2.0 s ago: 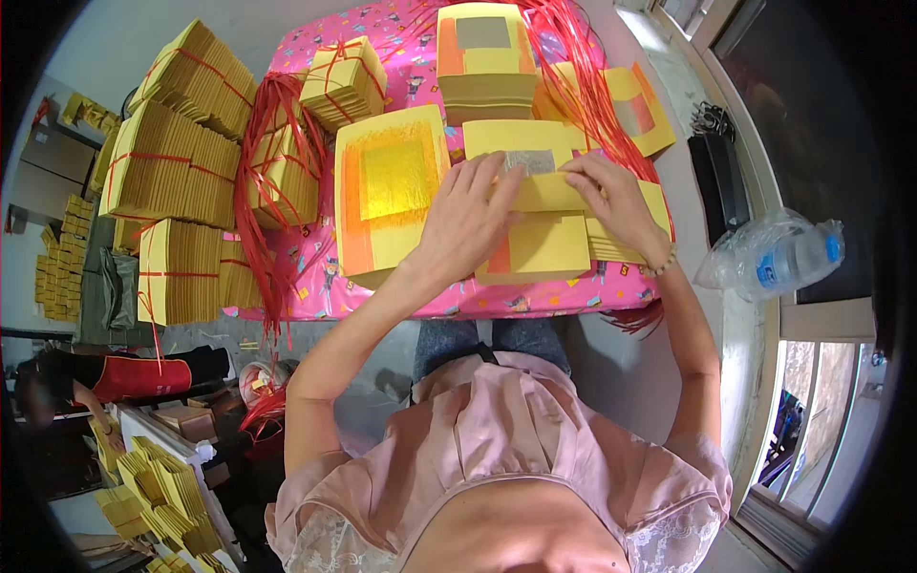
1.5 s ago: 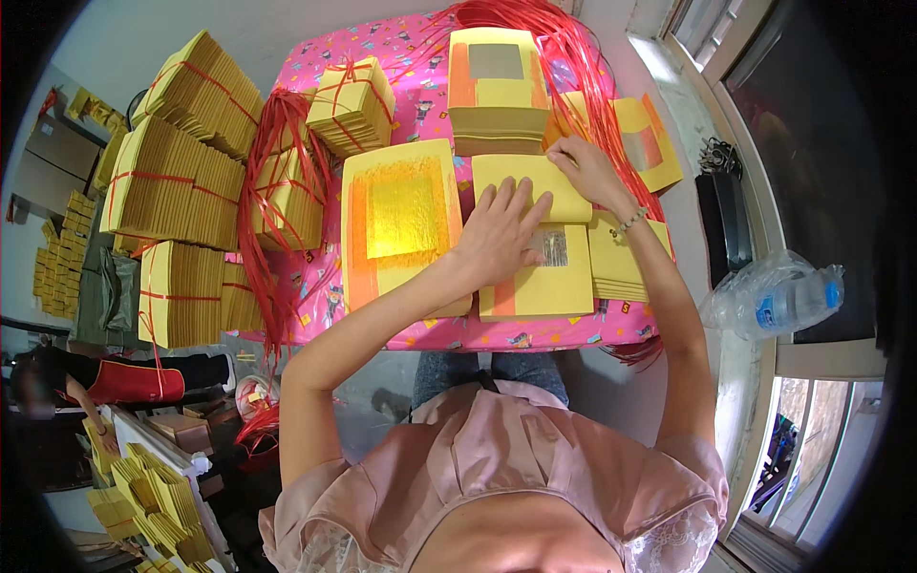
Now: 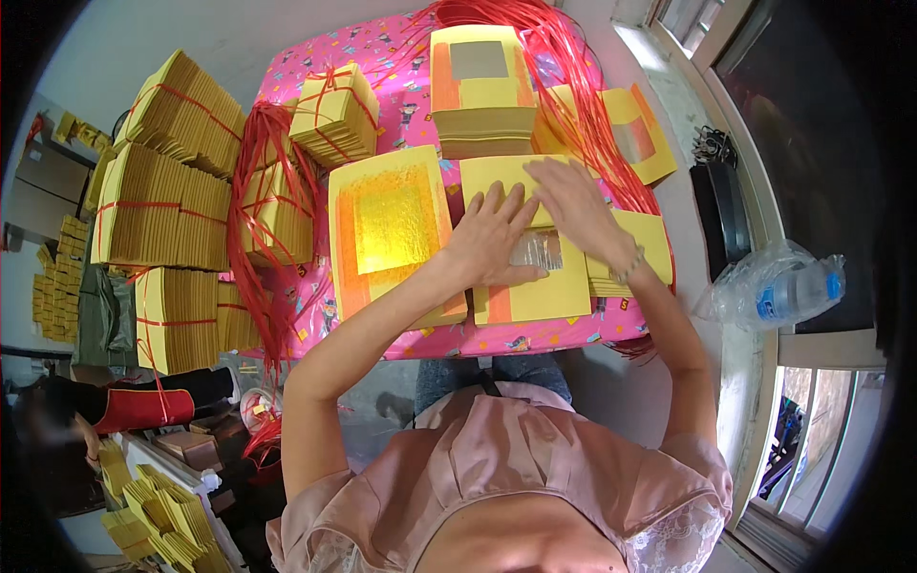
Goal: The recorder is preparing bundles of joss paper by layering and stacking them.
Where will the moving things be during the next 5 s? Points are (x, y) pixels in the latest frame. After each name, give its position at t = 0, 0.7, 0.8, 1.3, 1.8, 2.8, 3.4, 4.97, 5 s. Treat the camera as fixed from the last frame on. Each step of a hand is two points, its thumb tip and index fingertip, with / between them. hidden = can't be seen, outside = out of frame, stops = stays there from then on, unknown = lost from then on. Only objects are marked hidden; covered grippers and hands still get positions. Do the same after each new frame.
yellow joss paper sheaf with silver foil: (521, 191) (520, 191) (521, 193) (521, 195) (518, 196) (602, 198) (633, 243) (621, 251) (620, 251)
left hand: (538, 275)/(530, 198) (534, 288)/(526, 209) (531, 294)/(516, 218) (527, 295)/(496, 233) (522, 271)/(494, 233) (571, 212)/(586, 189) (604, 265)/(614, 228) (597, 267)/(604, 253) (597, 265)/(603, 251)
right hand: (538, 195)/(533, 168) (535, 266)/(538, 211) (533, 269)/(534, 214) unknown

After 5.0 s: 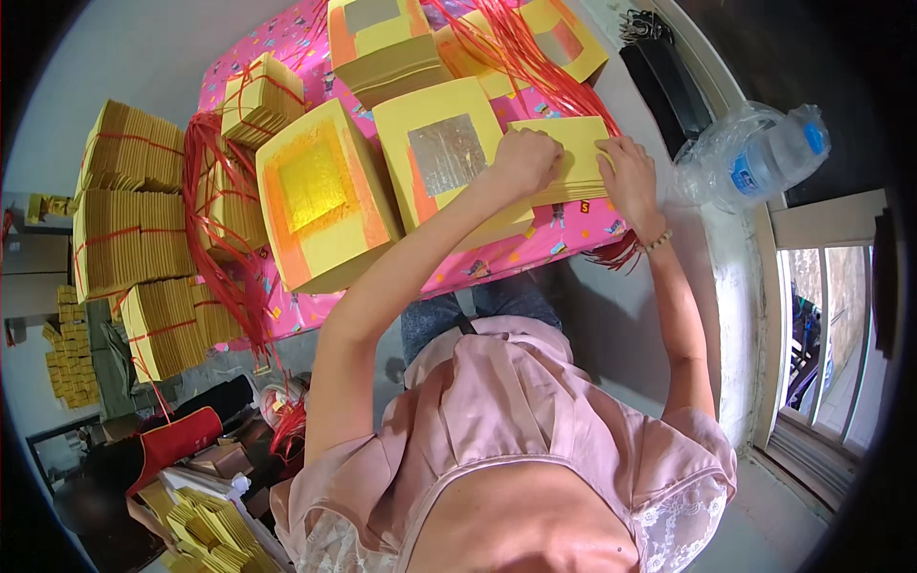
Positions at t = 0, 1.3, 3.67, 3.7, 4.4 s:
yellow joss paper sheaf with silver foil: (449, 155) (418, 173) (393, 124) (395, 123) (409, 111)
left hand: (548, 174)/(553, 158) (431, 252)/(431, 210) (432, 174)/(425, 124) (438, 175)/(433, 122) (464, 185)/(454, 120)
right hand: (602, 160)/(600, 144) (494, 221)/(500, 211) (462, 99)/(462, 92) (460, 90)/(460, 84) (435, 80)/(436, 77)

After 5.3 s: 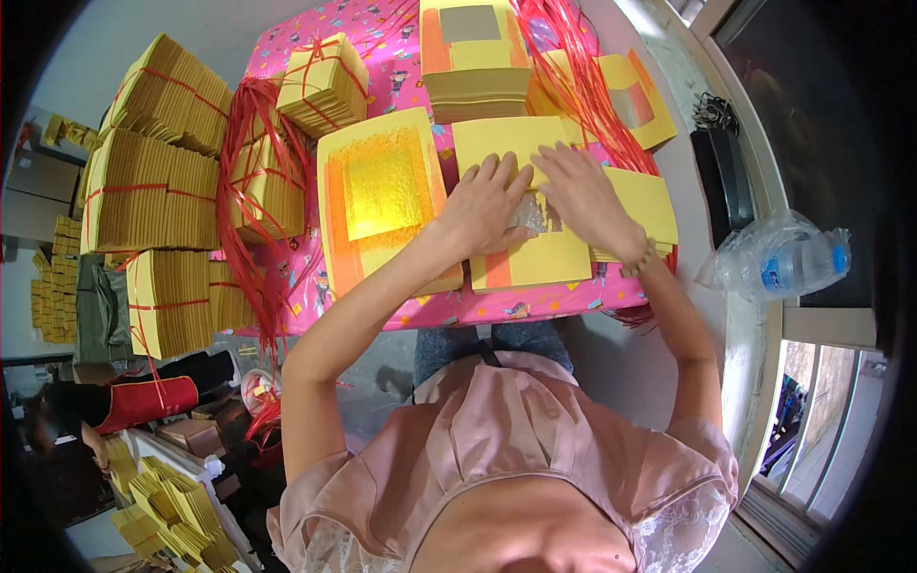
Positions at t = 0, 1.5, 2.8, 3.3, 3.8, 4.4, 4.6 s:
yellow joss paper sheaf with silver foil: (516, 153) (516, 155) (522, 142) (618, 164) (631, 197) (627, 214) (624, 215)
left hand: (526, 234)/(525, 169) (531, 265)/(504, 197) (499, 166)/(499, 147) (591, 190)/(617, 167) (611, 225)/(617, 188) (601, 239)/(600, 204) (599, 243)/(599, 207)
right hand: (542, 186)/(540, 157) (531, 233)/(525, 181) (543, 173)/(541, 154) (650, 173)/(646, 155) (662, 212)/(663, 192) (652, 221)/(668, 198) (626, 227)/(641, 199)

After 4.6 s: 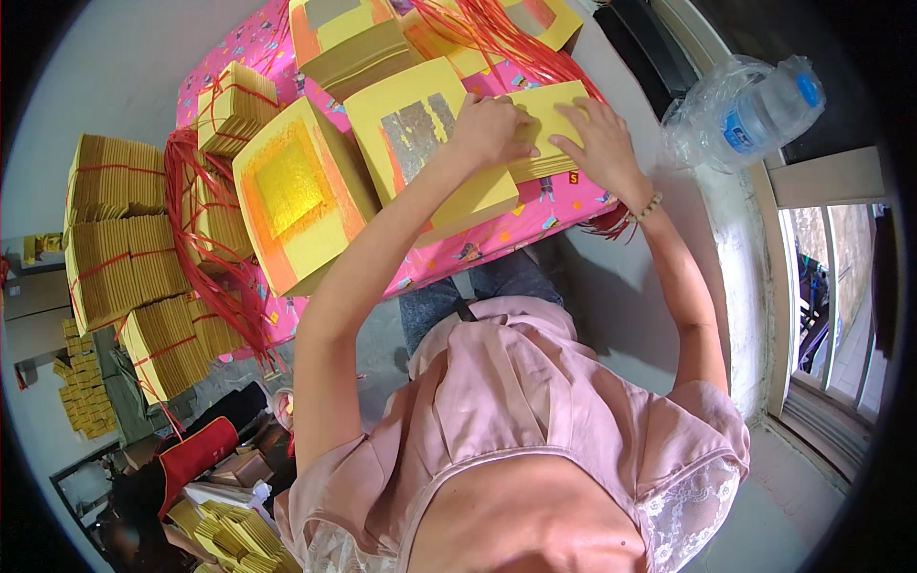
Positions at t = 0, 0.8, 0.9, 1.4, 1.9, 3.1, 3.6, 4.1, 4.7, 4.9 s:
yellow joss paper sheaf with silver foil: (549, 122) (529, 112) stops
yellow joss paper sheaf with patchy silver foil: (421, 139) (421, 139) (421, 139) (420, 143) (422, 144) (421, 145) (422, 142) (409, 119) (416, 100) (417, 101)
left hand: (535, 159)/(526, 124) (439, 217)/(427, 185) (426, 227)/(414, 195) (417, 236)/(408, 208) (418, 236)/(411, 198) (415, 234)/(405, 210) (437, 227)/(415, 200) (407, 165)/(390, 128) (435, 170)/(426, 103) (436, 171)/(427, 104)
right hand: (558, 134)/(565, 101) (523, 151)/(519, 122) (504, 197)/(501, 164) (495, 202)/(496, 186) (488, 189)/(498, 182) (488, 184)/(498, 179) (489, 184)/(497, 177) (452, 111)/(453, 102) (416, 60)/(423, 58) (405, 64)/(409, 63)

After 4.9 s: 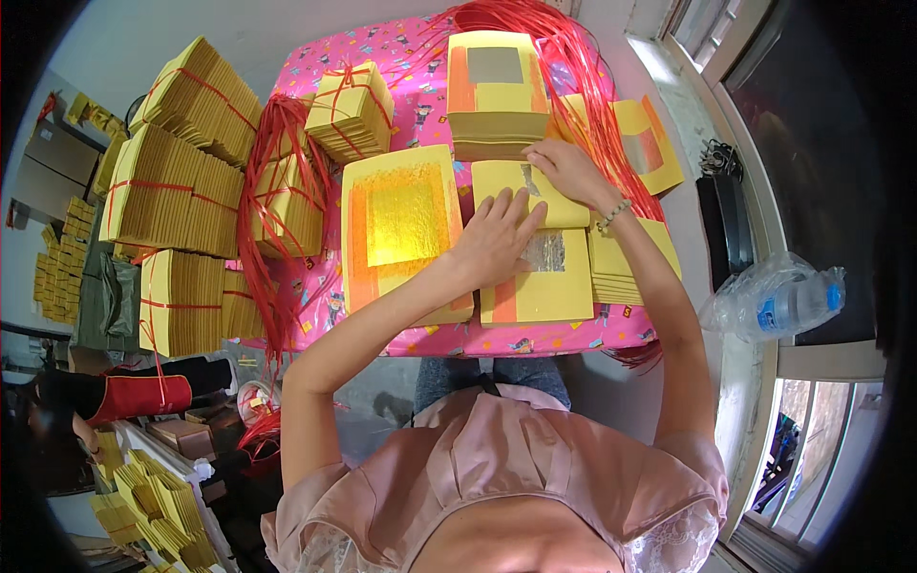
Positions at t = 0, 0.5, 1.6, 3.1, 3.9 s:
left hand: (522, 263)/(543, 203) (522, 264)/(542, 202) (537, 280)/(536, 205) (552, 293)/(517, 223) (576, 291)/(529, 225)
right hand: (533, 154)/(532, 153) (529, 163)/(526, 158) (544, 166)/(536, 152) (543, 274)/(542, 224) (545, 272)/(542, 226)

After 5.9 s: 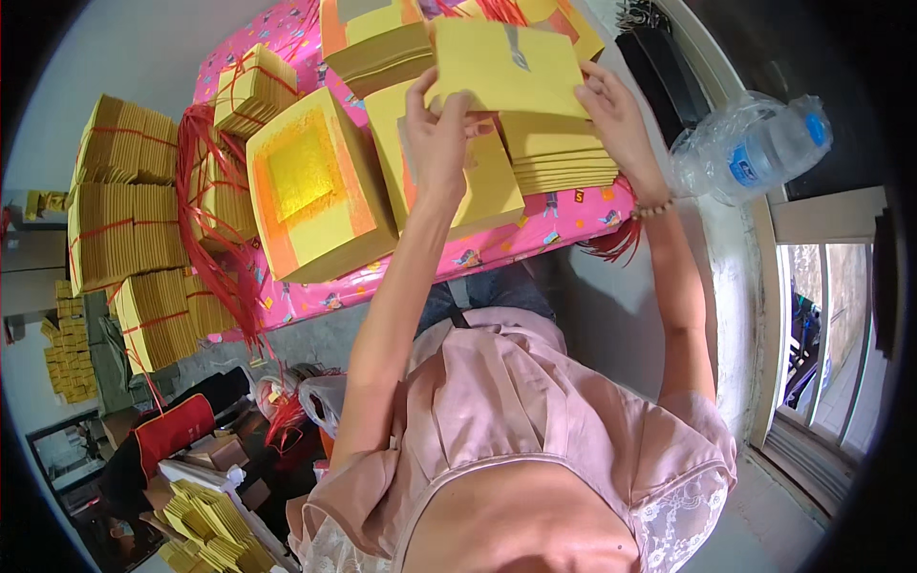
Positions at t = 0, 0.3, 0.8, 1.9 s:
yellow joss paper sheaf with patchy silver foil: (510, 69) (555, 115) (558, 132) (548, 138)
left hand: (466, 93)/(442, 75) (523, 128)/(489, 95) (534, 151)/(507, 102) (526, 160)/(536, 146)
right hand: (574, 86)/(573, 66) (610, 124)/(611, 103) (612, 139)/(610, 118) (558, 153)/(563, 117)

